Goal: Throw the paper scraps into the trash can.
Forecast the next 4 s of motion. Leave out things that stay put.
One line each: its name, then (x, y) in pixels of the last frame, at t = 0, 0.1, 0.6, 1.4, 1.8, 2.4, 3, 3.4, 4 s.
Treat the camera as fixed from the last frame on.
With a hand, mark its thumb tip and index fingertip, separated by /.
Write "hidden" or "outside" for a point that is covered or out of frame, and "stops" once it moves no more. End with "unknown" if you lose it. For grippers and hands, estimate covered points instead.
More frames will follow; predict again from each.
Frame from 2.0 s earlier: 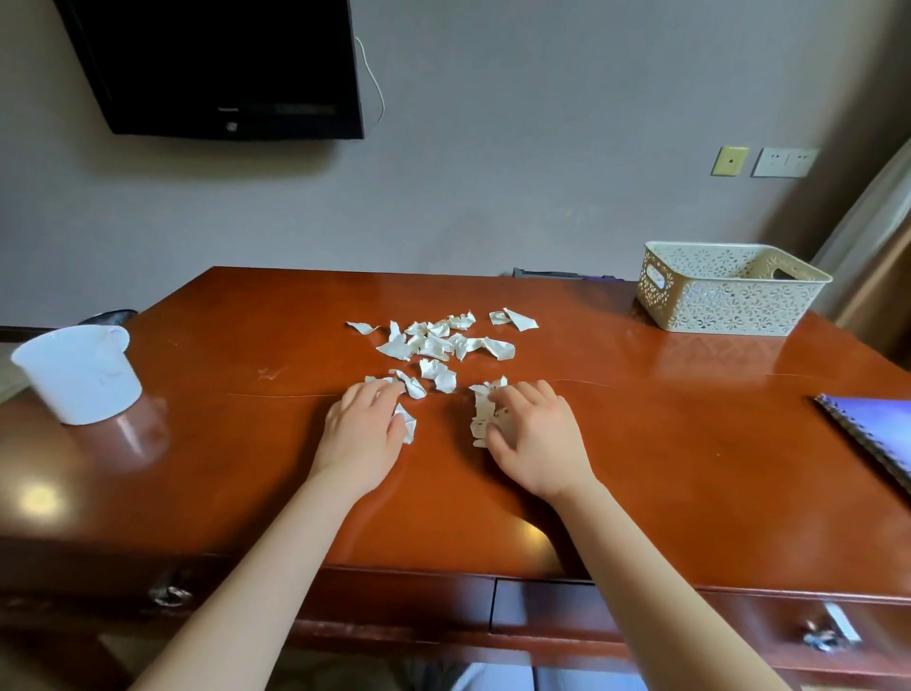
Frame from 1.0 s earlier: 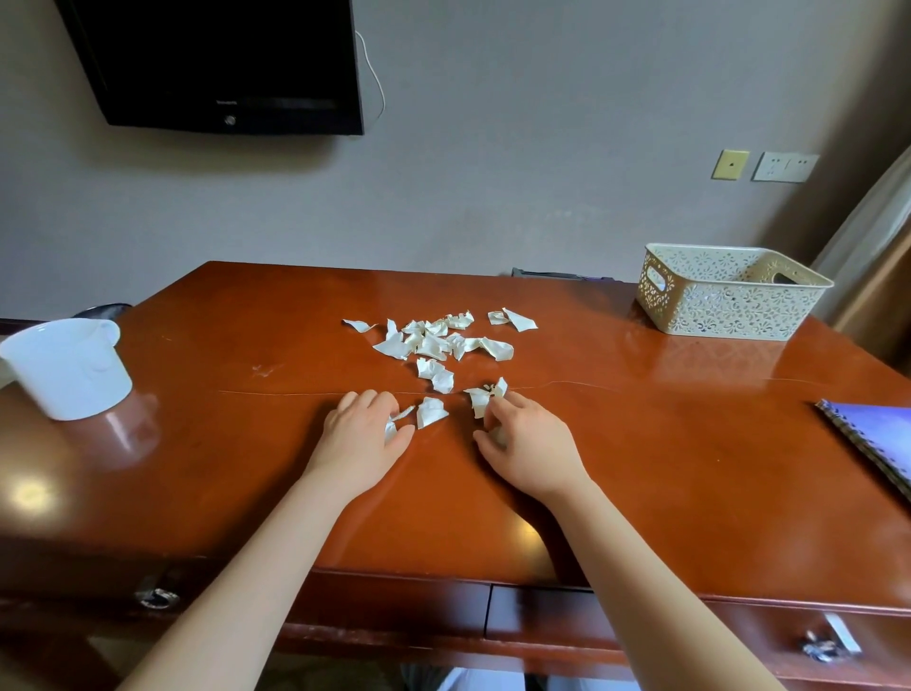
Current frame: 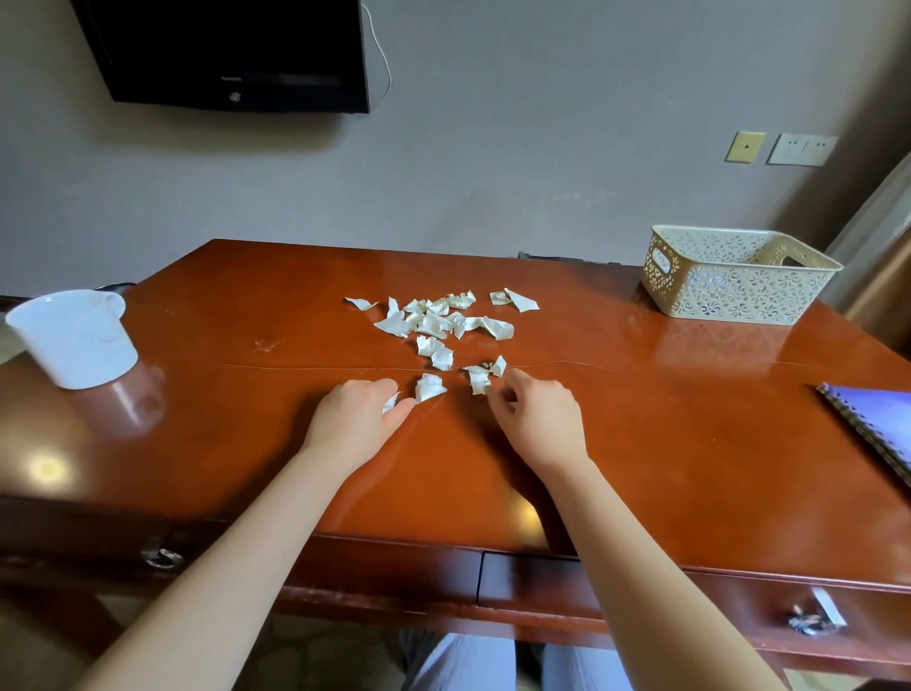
bunch of white paper scraps: (394, 400) (394, 400) (431, 404) outside outside outside outside hidden hidden
bunch of white paper scraps: (510, 398) (521, 396) (593, 414) hidden hidden hidden hidden hidden hidden
left hand: (412, 387)/(391, 401) (409, 386)/(389, 400) (453, 390)/(433, 378) outside outside outside outside outside outside
right hand: (492, 383)/(511, 402) (501, 376)/(518, 399) (560, 383)/(581, 411) outside outside outside outside outside outside

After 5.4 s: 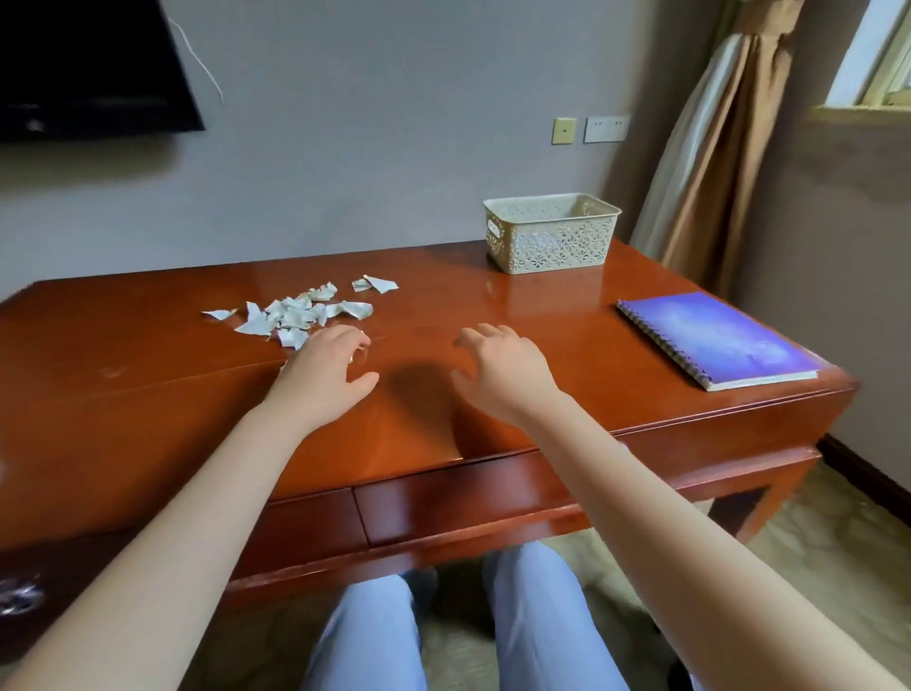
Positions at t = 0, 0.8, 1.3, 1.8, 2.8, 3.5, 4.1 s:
bunch of white paper scraps: (293, 338) (301, 346) (291, 351) (302, 348) (296, 344) (564, 380) (802, 516)
bunch of white paper scraps: (352, 333) (352, 333) (349, 352) (347, 352) (385, 322) (655, 391) (849, 548)
left hand: (380, 369)/(373, 335) (319, 349)/(313, 324) (310, 348)/(302, 332) (314, 345)/(314, 327) (308, 332)/(304, 340) (579, 371)/(556, 390) (796, 518)/(775, 524)
right hand: (454, 365)/(456, 338) (330, 314)/(342, 287) (330, 350)/(334, 329) (330, 355)/(334, 342) (362, 314)/(380, 320) (634, 379)/(657, 401) (841, 530)/(860, 552)

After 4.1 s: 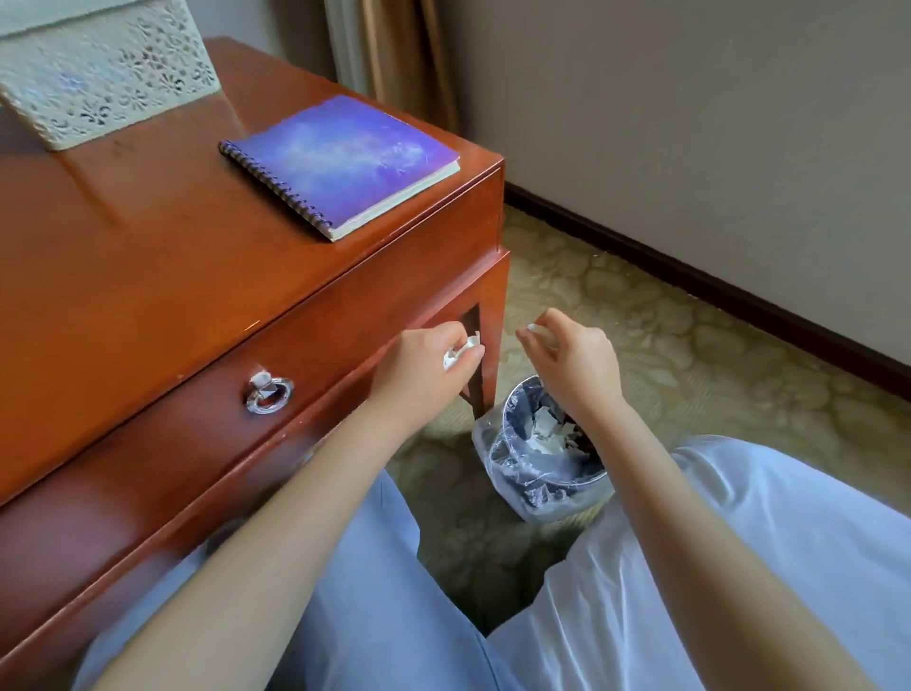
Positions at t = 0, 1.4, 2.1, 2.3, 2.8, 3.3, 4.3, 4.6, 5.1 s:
bunch of white paper scraps: (460, 350) (553, 384) hidden hidden hidden hidden hidden hidden hidden
left hand: (475, 342)/(455, 361) (559, 379)/(548, 379) (549, 382)/(547, 358) (545, 369)/(544, 338) (462, 323)/(461, 271) (63, 309)/(31, 210) outside outside outside
right hand: (521, 328)/(543, 339) (604, 380)/(612, 362) (604, 383)/(607, 368) (590, 367)/(596, 344) (520, 319)/(522, 273) (254, 271)/(236, 193) outside outside outside

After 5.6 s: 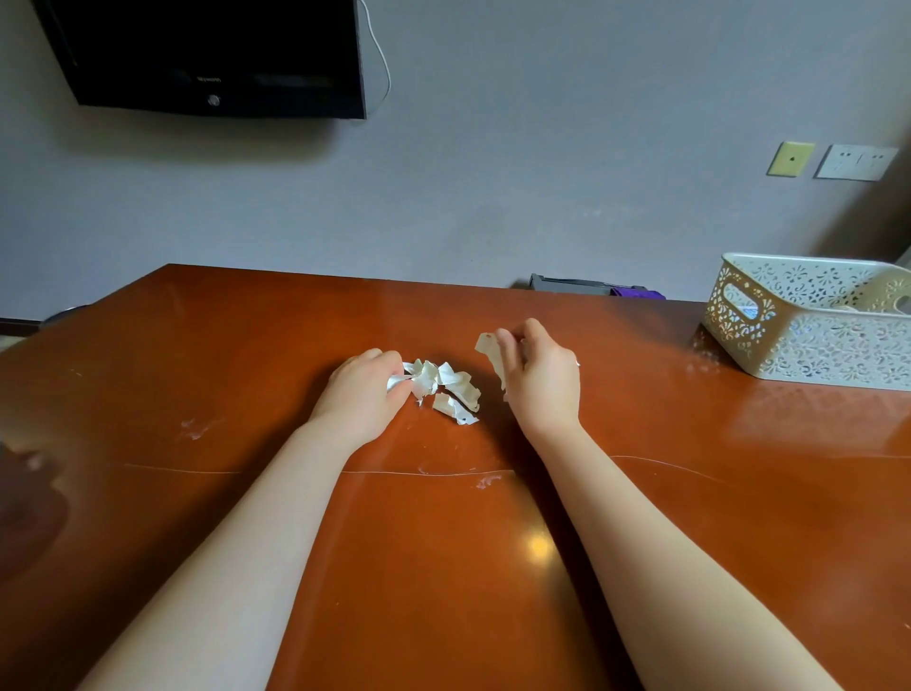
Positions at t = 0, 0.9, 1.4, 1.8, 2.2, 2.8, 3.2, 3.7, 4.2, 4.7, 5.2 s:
bunch of white paper scraps: (407, 378) (407, 381) (414, 384) (424, 391) (415, 386) (410, 364) (491, 426) outside outside outside outside
bunch of white paper scraps: (494, 353) (508, 349) (506, 351) (503, 350) (499, 350) (521, 368) (666, 441) outside hidden outside outside
left hand: (409, 369)/(401, 360) (407, 373)/(407, 370) (411, 371)/(415, 360) (425, 376)/(422, 370) (408, 363)/(401, 369) (393, 343)/(389, 362) (474, 404)/(465, 425) outside outside outside outside
right hand: (501, 325)/(513, 350) (498, 322)/(515, 346) (495, 325)/(514, 349) (494, 328)/(512, 350) (485, 328)/(509, 351) (510, 344)/(534, 371) (659, 410)/(686, 453) outside unknown

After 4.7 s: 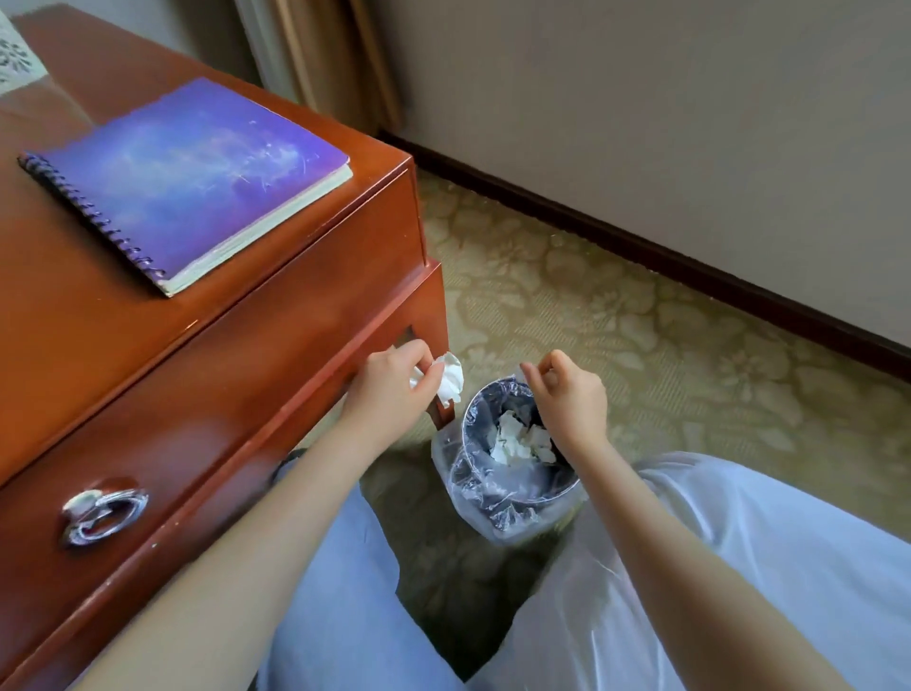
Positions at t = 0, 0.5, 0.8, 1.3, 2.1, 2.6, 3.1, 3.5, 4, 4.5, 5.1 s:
bunch of white paper scraps: (444, 378) (476, 371) (488, 377) (528, 394) hidden hidden hidden hidden hidden hidden hidden
bunch of white paper scraps: (537, 375) (534, 393) (518, 407) hidden hidden hidden hidden hidden hidden hidden hidden
left hand: (437, 363)/(422, 381) (466, 359)/(459, 371) (480, 364)/(472, 375) (524, 376)/(513, 385) (520, 369)/(517, 347) (457, 322)/(459, 274) outside outside outside outside outside
right hand: (526, 361)/(543, 379) (529, 383)/(544, 388) (523, 417)/(524, 392) (578, 377)/(583, 359) (576, 374)/(578, 355) (524, 307)/(527, 264) (88, 302)/(63, 233) outside outside outside outside

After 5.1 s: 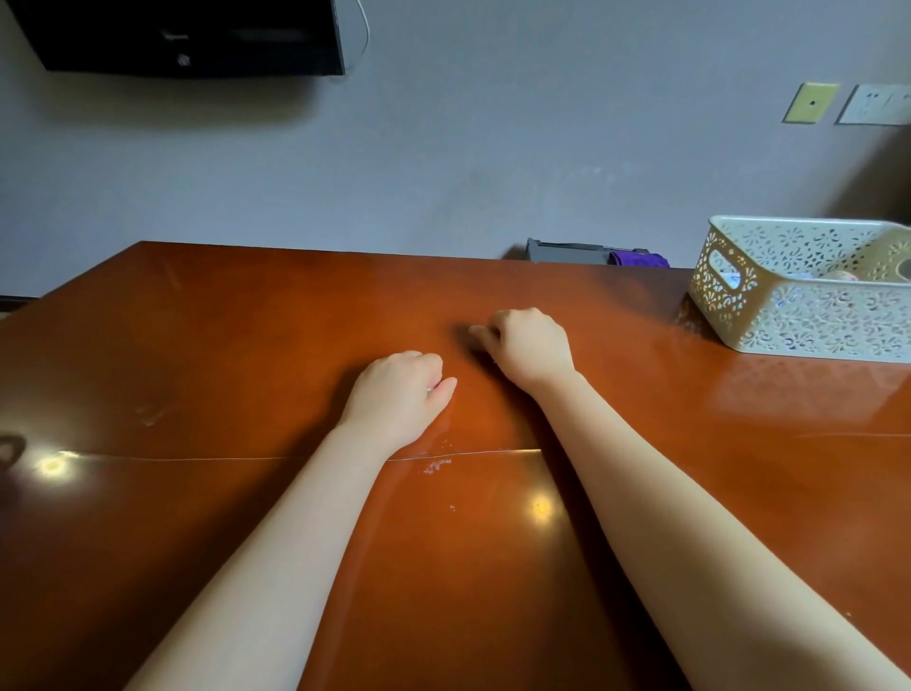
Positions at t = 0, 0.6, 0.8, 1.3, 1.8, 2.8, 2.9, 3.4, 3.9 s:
bunch of white paper scraps: (419, 380) (404, 381) (423, 410) (560, 556) outside outside outside outside hidden
pair of white paper scraps: (525, 346) (567, 371) (576, 414) (762, 627) outside hidden hidden outside hidden
left hand: (456, 364)/(436, 378) (426, 355)/(409, 394) (451, 380)/(433, 428) (606, 509)/(577, 598) outside outside outside outside outside
right hand: (474, 321)/(498, 343) (558, 313)/(588, 358) (561, 350)/(600, 401) (771, 524)/(857, 656) unknown

